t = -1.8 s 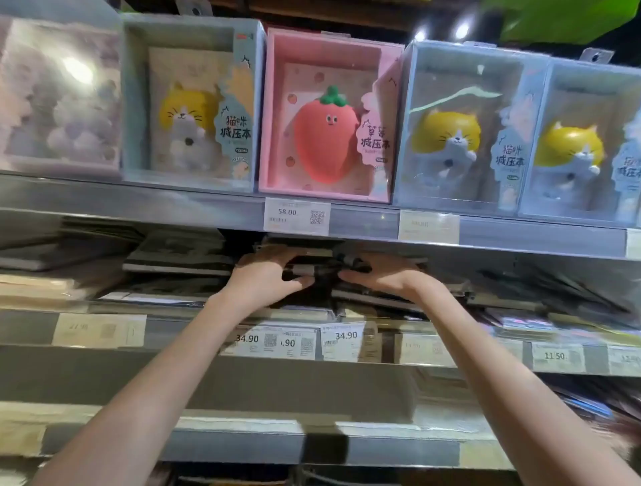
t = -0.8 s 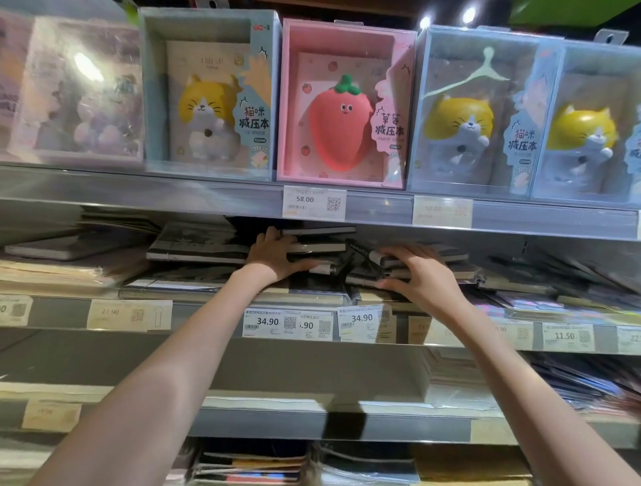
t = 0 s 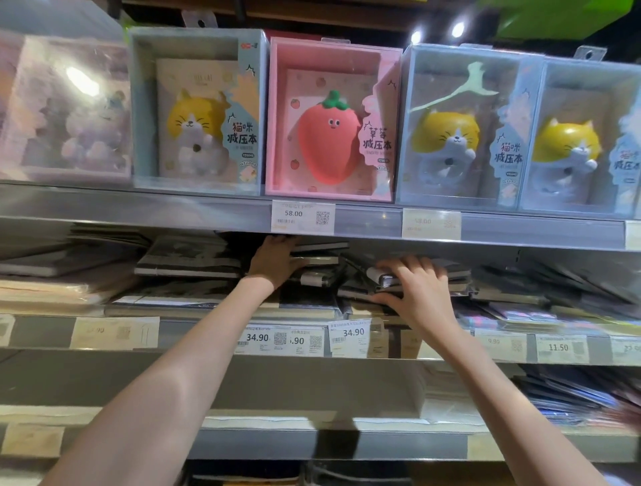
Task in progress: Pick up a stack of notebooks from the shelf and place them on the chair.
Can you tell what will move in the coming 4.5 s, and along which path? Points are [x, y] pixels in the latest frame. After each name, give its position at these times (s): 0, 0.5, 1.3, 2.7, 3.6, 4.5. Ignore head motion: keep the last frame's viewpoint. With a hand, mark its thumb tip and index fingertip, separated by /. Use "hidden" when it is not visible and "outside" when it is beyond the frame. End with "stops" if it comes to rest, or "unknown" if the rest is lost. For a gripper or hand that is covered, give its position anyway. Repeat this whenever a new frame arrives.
green cartoon notebook: [303, 248] [293, 257] [270, 260] outside outside outside
green cartoon notebook: [391, 274] [397, 284] [372, 309] outside outside outside
left hand: [308, 260]/[299, 235] [284, 262]/[289, 242] [263, 272]/[263, 248] outside outside outside
right hand: [371, 294]/[380, 263] [395, 295]/[391, 268] [384, 286]/[376, 266] outside outside outside

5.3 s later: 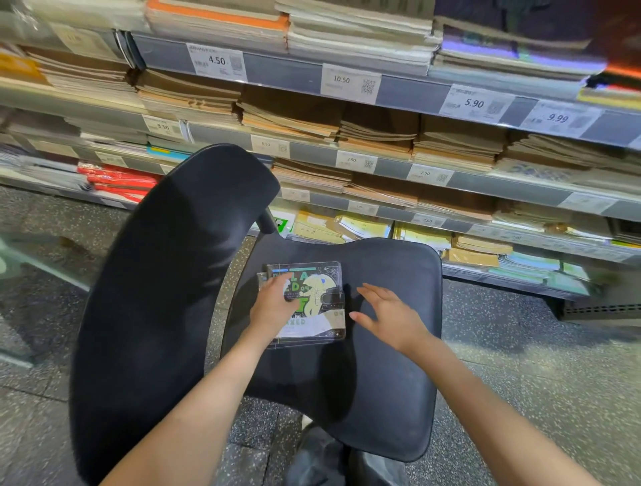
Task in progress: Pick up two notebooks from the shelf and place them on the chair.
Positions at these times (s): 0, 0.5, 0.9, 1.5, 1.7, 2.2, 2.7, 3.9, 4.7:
green cartoon notebook: [306, 301] [322, 316] stops
left hand: [295, 298]/[292, 272] [352, 241]/[353, 203] [497, 26]/outside unknown
right hand: [351, 309]/[357, 280] [409, 265]/[416, 230] [625, 74]/[631, 11] unknown

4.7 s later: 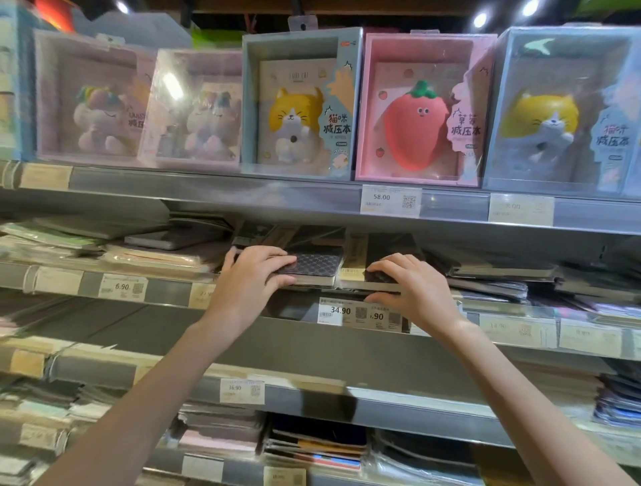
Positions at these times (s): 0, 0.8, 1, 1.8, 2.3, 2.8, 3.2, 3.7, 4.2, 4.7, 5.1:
dark checkered notebook with tan band: [295, 261] [295, 242] [277, 217] outside outside outside outside outside outside stops
dark checkered notebook with tan band: [376, 266] [369, 266] [365, 261] outside outside outside outside outside outside outside outside
left hand: [292, 273]/[294, 252] [278, 247]/[281, 225] [255, 226]/[252, 194] outside/[229, 466] outside outside outside outside outside outside outside
right hand: [366, 296]/[370, 269] [377, 274]/[371, 255] [375, 262]/[370, 236] outside outside outside outside outside outside outside outside

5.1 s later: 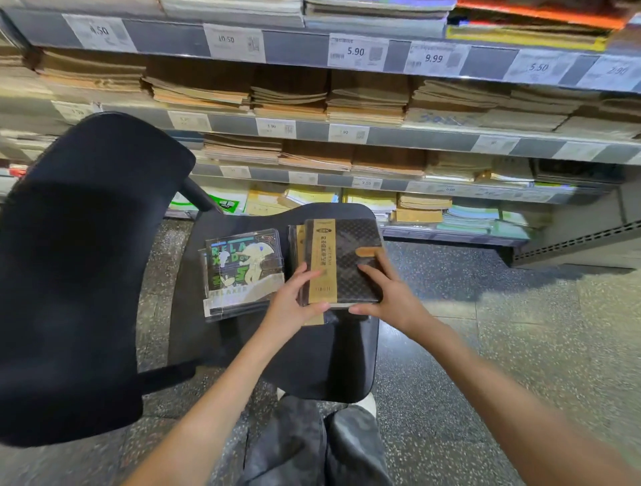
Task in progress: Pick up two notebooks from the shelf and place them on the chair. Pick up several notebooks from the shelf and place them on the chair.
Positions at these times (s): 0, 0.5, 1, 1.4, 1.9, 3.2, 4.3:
dark checkered notebook with tan band: [343, 262] [332, 258] [340, 289] [340, 289] [340, 289] hidden hidden
left hand: [329, 307]/[328, 268] [316, 315]/[315, 283] [323, 255]/[328, 231] [358, 104]/[365, 72] unknown
right hand: [349, 311]/[360, 266] [350, 306]/[351, 271] [361, 252]/[369, 227] [427, 122]/[433, 92] unknown

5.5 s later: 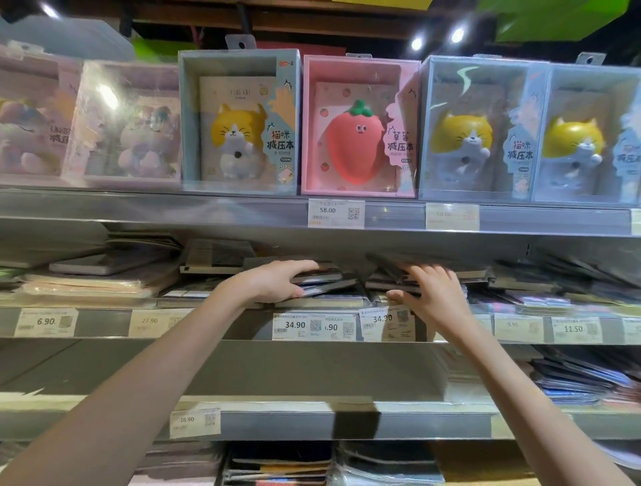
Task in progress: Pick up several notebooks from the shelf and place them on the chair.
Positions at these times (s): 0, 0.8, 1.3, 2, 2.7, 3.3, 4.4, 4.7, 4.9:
stack of green cartoon notebooks: [301, 278] [291, 283] [290, 286] [265, 279] [152, 328] outside outside outside outside
brown monogram notebook: [431, 271] [418, 278] [418, 281] [423, 269] [403, 273] outside outside outside outside
left hand: [305, 289]/[318, 263] [291, 307]/[315, 267] [291, 311]/[302, 274] [277, 293]/[287, 252] [165, 319]/[181, 245] outside outside outside outside
right hand: [387, 287]/[401, 262] [379, 301]/[381, 273] [405, 295]/[399, 275] [397, 273]/[392, 257] [357, 276]/[358, 251] outside outside outside outside

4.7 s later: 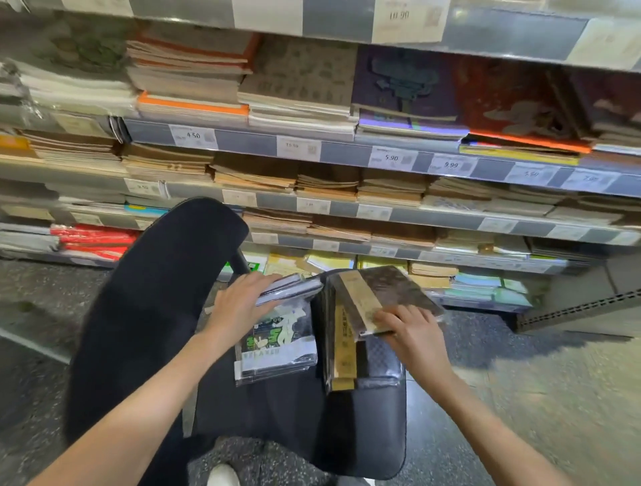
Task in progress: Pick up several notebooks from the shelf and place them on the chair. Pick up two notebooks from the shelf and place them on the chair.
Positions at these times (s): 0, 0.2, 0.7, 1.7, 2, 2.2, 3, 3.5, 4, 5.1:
stack of green cartoon notebooks: [280, 293] [284, 295] [279, 332] [281, 321] [276, 320] [279, 320] [285, 323] [285, 323] [285, 323] hidden
brown monogram notebook: [386, 299] [371, 315] [373, 317] [373, 317] [373, 317] [373, 317] [371, 321] [381, 323] [418, 335] hidden
left hand: [280, 296]/[281, 269] [281, 301]/[282, 273] [306, 372]/[305, 332] [275, 327]/[242, 303] [274, 333]/[254, 305] [274, 330]/[257, 303] [366, 369]/[360, 322] [364, 341]/[366, 314] [412, 273]/[410, 246] outside
right hand: [382, 345]/[378, 319] [368, 358]/[375, 329] [291, 373]/[310, 310] [298, 343]/[310, 293] [289, 337]/[297, 294] [304, 323]/[306, 289] [384, 333]/[394, 296] [408, 320]/[407, 297] [467, 257]/[461, 232] outside

